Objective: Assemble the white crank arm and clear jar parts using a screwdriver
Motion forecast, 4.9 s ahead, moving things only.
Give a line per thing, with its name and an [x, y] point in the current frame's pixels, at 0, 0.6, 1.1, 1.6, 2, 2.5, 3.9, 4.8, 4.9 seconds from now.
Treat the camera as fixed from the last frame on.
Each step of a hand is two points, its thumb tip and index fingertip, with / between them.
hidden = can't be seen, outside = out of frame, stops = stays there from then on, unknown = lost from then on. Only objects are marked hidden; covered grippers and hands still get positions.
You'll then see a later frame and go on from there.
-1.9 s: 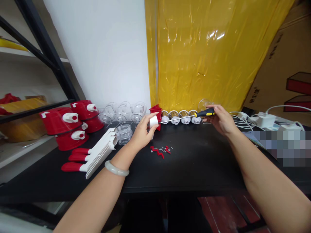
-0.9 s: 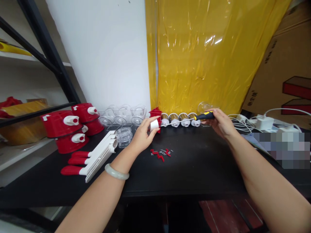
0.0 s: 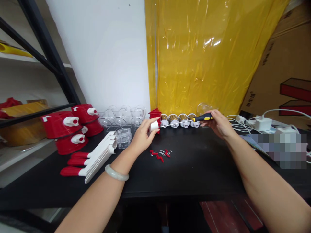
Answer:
right hand: [211, 113]/[207, 116] [210, 115]/[208, 113] [209, 112]/[207, 121] [210, 112]/[207, 116] [209, 114]/[206, 114] [210, 113]/[208, 115] [216, 110]/[210, 114] [213, 113]/[208, 114] [213, 114]/[209, 113]

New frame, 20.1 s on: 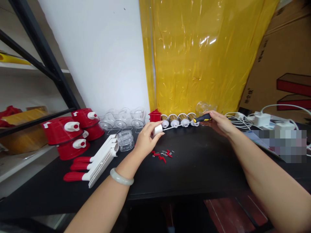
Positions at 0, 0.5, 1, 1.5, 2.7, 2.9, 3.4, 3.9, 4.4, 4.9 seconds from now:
right hand: [209, 113]/[206, 115] [206, 114]/[205, 115] [207, 115]/[205, 114] [208, 111]/[210, 121] [209, 110]/[210, 120] [208, 109]/[209, 120] [209, 113]/[206, 113] [208, 110]/[207, 120] [209, 112]/[205, 111] [209, 111]/[206, 114]

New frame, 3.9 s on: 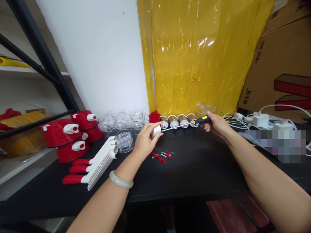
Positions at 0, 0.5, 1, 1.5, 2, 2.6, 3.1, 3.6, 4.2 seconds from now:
black and yellow screwdriver: [195, 122] [194, 120] [194, 120] [197, 122] [195, 124] [195, 121] [195, 120] [196, 122] [204, 123]
left hand: [161, 133]/[162, 123] [159, 132]/[159, 121] [161, 133]/[161, 123] [163, 134]/[164, 124] [163, 134]/[164, 124] [162, 133]/[162, 123] [161, 133]/[162, 123] [165, 136]/[166, 127] [158, 132]/[149, 128]
right hand: [207, 111]/[206, 121] [208, 113]/[204, 112] [208, 111]/[205, 114] [207, 110]/[207, 118] [204, 114]/[208, 123] [207, 113]/[205, 112] [205, 112]/[204, 114] [207, 111]/[205, 117] [218, 117]/[216, 118]

